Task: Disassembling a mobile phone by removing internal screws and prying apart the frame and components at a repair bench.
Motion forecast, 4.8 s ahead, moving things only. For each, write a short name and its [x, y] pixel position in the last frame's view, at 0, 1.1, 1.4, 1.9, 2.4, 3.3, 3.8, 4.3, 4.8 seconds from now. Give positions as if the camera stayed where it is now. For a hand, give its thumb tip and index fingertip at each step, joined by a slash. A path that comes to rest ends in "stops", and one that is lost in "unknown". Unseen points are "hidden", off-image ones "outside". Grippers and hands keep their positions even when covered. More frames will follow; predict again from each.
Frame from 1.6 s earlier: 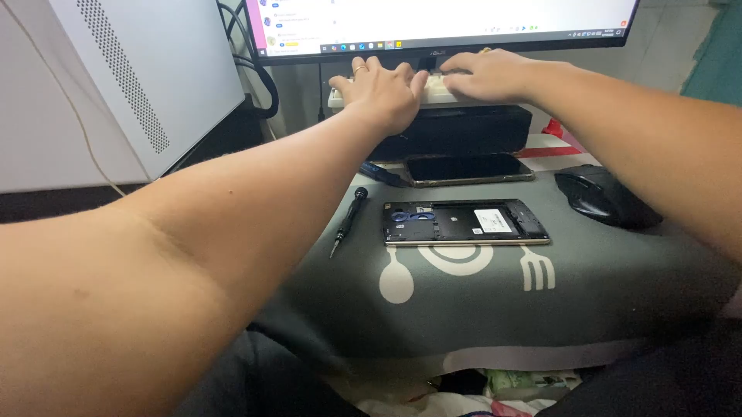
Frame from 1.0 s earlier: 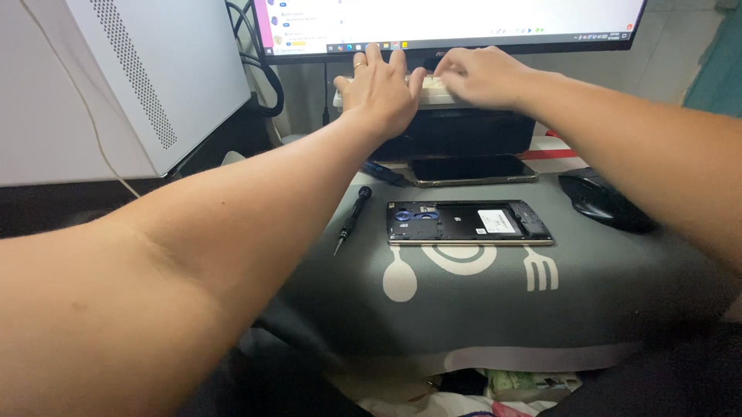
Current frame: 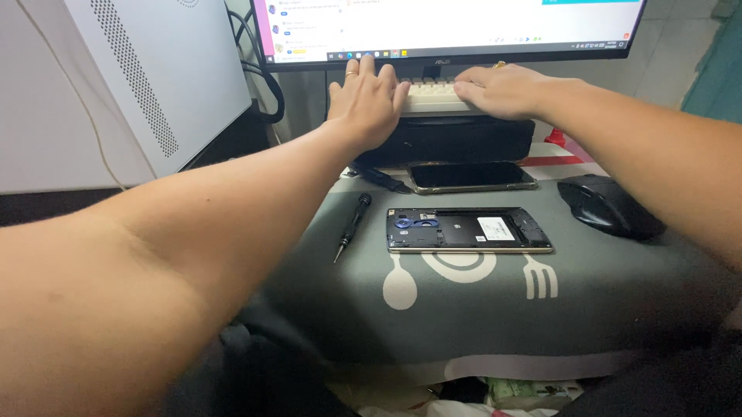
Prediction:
left hand: [406, 81]/[389, 89] [410, 79]/[378, 77] [407, 81]/[386, 84] [407, 79]/[390, 82] [413, 79]/[392, 73] [419, 80]/[388, 87] [415, 82]/[392, 75] [417, 79]/[401, 80] [420, 80]/[398, 73]
right hand: [458, 84]/[457, 80] [452, 77]/[449, 82] [455, 79]/[454, 80] [441, 83]/[430, 88] [446, 78]/[446, 84] [447, 76]/[439, 84] [451, 85]/[453, 85] [449, 79]/[437, 81] [450, 77]/[442, 93]

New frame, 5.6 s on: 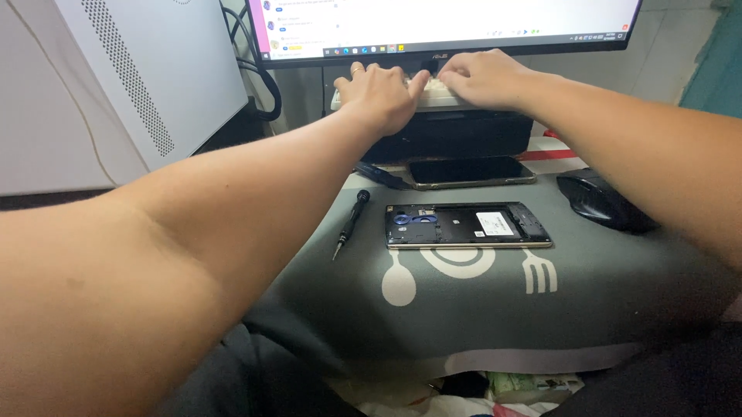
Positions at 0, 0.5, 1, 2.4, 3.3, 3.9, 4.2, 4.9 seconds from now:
black precision screwdriver: [351, 221] [351, 221] [351, 221] [351, 221] [360, 148] [369, 147] [369, 148] [375, 150]
left hand: [427, 71]/[398, 88] [417, 74]/[396, 77] [415, 75]/[394, 78] [353, 110]/[346, 115] [367, 159]/[326, 100] [378, 164]/[350, 97] [377, 164]/[357, 97] [383, 165]/[365, 93]
right hand: [442, 73]/[442, 76] [448, 66]/[442, 81] [451, 73]/[442, 82] [467, 77]/[462, 86] [416, 225]/[428, 200] stops

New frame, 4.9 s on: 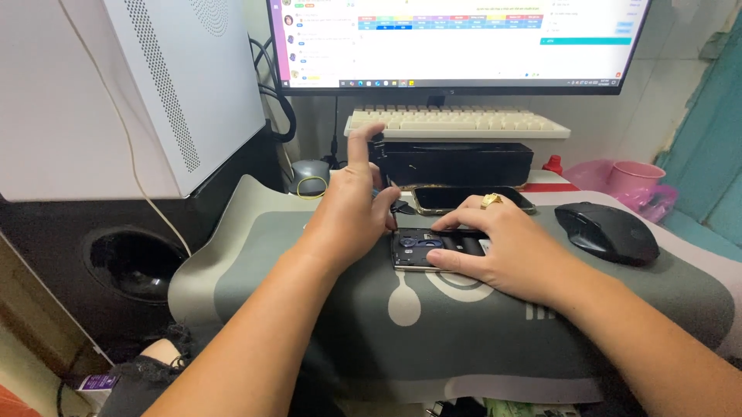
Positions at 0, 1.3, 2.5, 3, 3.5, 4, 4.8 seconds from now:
black precision screwdriver: [384, 177] [399, 172] [391, 173] [381, 171] [344, 162] [388, 178] [414, 180]
black wireless mouse: [607, 233] [589, 224] [597, 232] stops
left hand: [392, 193]/[379, 126] [400, 186]/[406, 130] [386, 185]/[395, 128] [392, 186]/[364, 119] [362, 167]/[342, 169] [401, 194]/[377, 134] [426, 199]/[421, 132]
right hand: [423, 256]/[435, 230] [568, 232]/[564, 207] [483, 217]/[476, 202] [436, 254]/[428, 233] [441, 266]/[433, 232] [441, 265]/[431, 239] [442, 264]/[431, 239]

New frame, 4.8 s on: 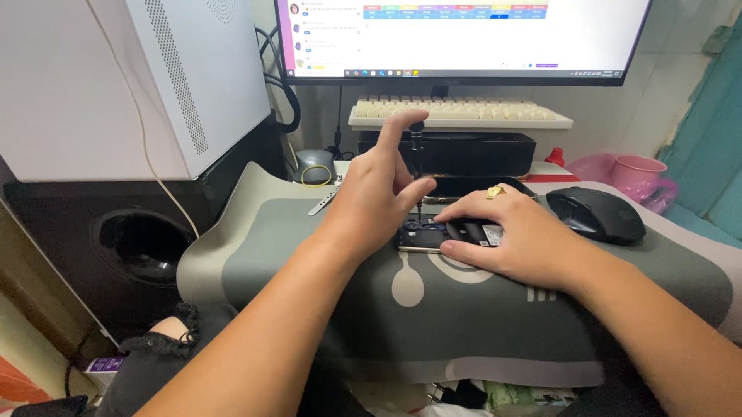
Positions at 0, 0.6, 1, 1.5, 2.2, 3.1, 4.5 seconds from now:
black precision screwdriver: [417, 167] [416, 162] [418, 163] [376, 151] [398, 166] [423, 167] [329, 154]
left hand: [430, 185]/[426, 118] [416, 170]/[420, 116] [417, 174]/[422, 116] [389, 162]/[361, 118] [408, 178]/[383, 127] [415, 179]/[436, 114] [342, 155]/[331, 144]
right hand: [445, 249]/[434, 226] [446, 249]/[436, 227] [445, 249]/[435, 226] [446, 249]/[435, 226] [445, 249]/[434, 226] [444, 249]/[436, 225] [502, 194]/[494, 190]

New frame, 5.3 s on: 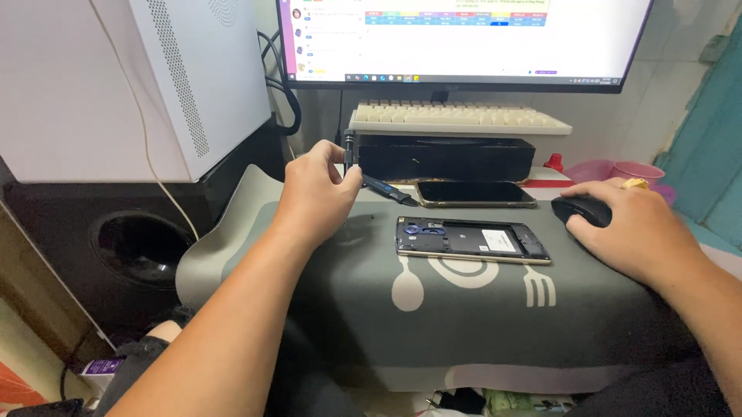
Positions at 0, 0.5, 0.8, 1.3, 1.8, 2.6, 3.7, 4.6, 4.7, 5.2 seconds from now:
black precision screwdriver: [349, 168] [347, 162] [345, 159] [346, 159] [389, 169] [388, 176] [404, 174] [388, 166] [374, 160] [346, 162]
left hand: [356, 168]/[346, 163] [353, 162]/[347, 162] [351, 160]/[347, 160] [355, 159]/[349, 150] [405, 178]/[385, 128] [402, 184]/[394, 140] [404, 169]/[419, 125] [400, 177]/[384, 113] [386, 166]/[364, 109] [356, 163]/[342, 163]
right hand: [579, 222]/[559, 200] [567, 218]/[554, 196] [566, 218]/[555, 197] [564, 216]/[556, 195] [456, 249]/[446, 227] [457, 248]/[446, 231] [456, 248]/[446, 233] [456, 248]/[447, 233] [456, 249]/[447, 234] [458, 257]/[444, 228]

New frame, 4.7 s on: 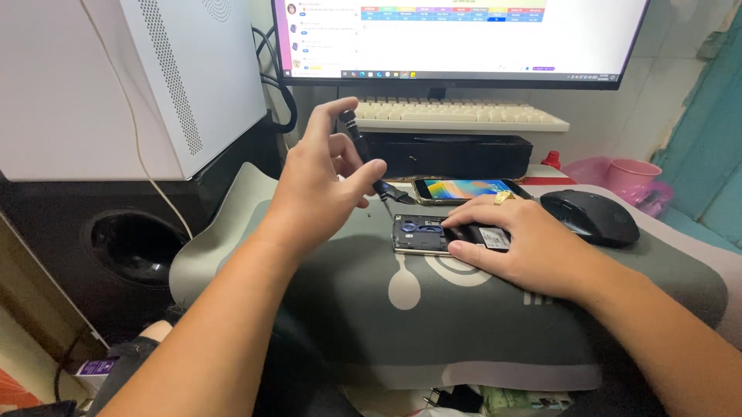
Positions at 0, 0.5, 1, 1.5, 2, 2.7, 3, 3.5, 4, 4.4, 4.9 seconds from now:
black precision screwdriver: [368, 159] [340, 160] [392, 163] [417, 171] [420, 171] [426, 170] [425, 172] [425, 171] [426, 170] [423, 171] [335, 160]
left hand: [380, 165]/[357, 106] [351, 161]/[337, 162] [401, 167]/[378, 116] [424, 178]/[416, 122] [423, 179]/[420, 119] [421, 168]/[432, 114] [420, 173]/[433, 115] [421, 172]/[431, 118] [426, 175]/[433, 120] [427, 189]/[427, 117] [346, 165]/[336, 160]
right hand: [452, 248]/[443, 232] [453, 257]/[439, 227] [453, 264]/[438, 234] [449, 260]/[434, 236] stops

